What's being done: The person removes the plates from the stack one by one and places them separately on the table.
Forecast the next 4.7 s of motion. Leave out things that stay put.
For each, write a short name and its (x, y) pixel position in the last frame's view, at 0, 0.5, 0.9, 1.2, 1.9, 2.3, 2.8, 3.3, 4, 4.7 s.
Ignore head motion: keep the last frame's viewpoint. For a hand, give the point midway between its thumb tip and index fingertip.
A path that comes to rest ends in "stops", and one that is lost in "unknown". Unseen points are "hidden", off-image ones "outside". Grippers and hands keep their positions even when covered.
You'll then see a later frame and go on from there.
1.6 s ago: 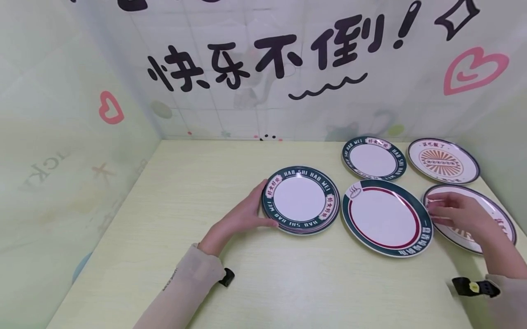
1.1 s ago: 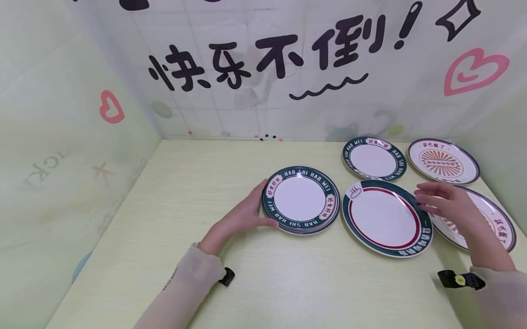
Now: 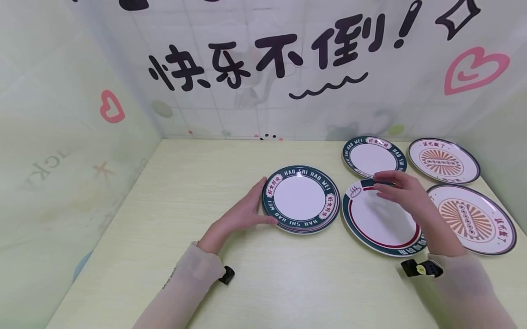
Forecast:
small green-rimmed HAO SHI HAO WEI plate: (300, 197) (300, 197) (300, 197) (300, 197) (300, 197) (300, 197) (299, 197) (296, 196) (278, 193) (251, 162)
right hand: (366, 180) (349, 181) (340, 184) (336, 188) (329, 196) (327, 198) stops

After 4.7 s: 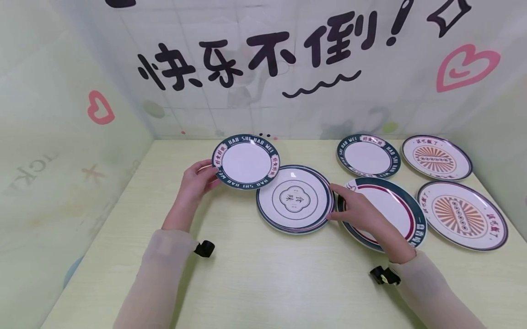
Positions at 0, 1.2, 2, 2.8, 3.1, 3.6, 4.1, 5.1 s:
left hand: (209, 165) (210, 166) (211, 167) (210, 172) (208, 172) (211, 172) (224, 175) (249, 188)

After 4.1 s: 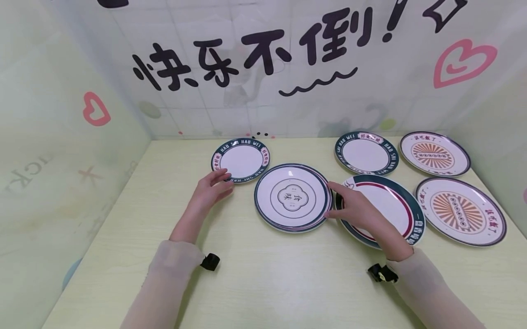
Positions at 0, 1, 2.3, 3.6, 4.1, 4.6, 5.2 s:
white plate with black flower outline: (293, 196) (293, 196) (291, 196) (276, 194) (270, 191) (257, 184) (240, 173)
left hand: (222, 175) (247, 187) (250, 189) (237, 182) (231, 180) (218, 175) (200, 169)

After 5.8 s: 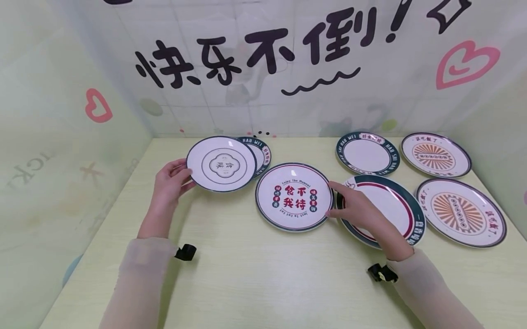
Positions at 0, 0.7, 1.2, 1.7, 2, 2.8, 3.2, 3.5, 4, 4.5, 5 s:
white plate with black flower outline: (221, 164) (191, 157) (180, 160) (178, 163) (180, 163) (184, 162) stops
left hand: (183, 165) (157, 168) (150, 174) (150, 176) (152, 176) (154, 178) (155, 172) (161, 168) (173, 162) (190, 162) (206, 166)

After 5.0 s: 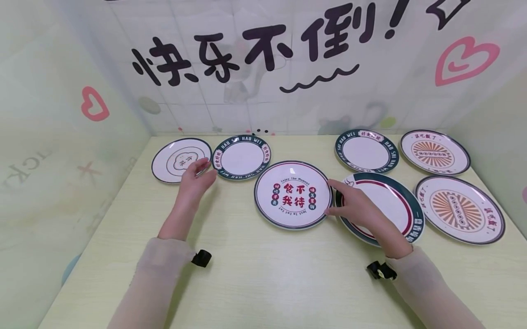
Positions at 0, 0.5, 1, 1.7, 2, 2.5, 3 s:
white plate with large red Chinese characters: (292, 195) (292, 195) (292, 195) (290, 194) (283, 192) (252, 186) (215, 198)
left hand: (205, 165) (227, 174) (248, 187) (250, 189) (243, 181) (210, 178) (177, 194)

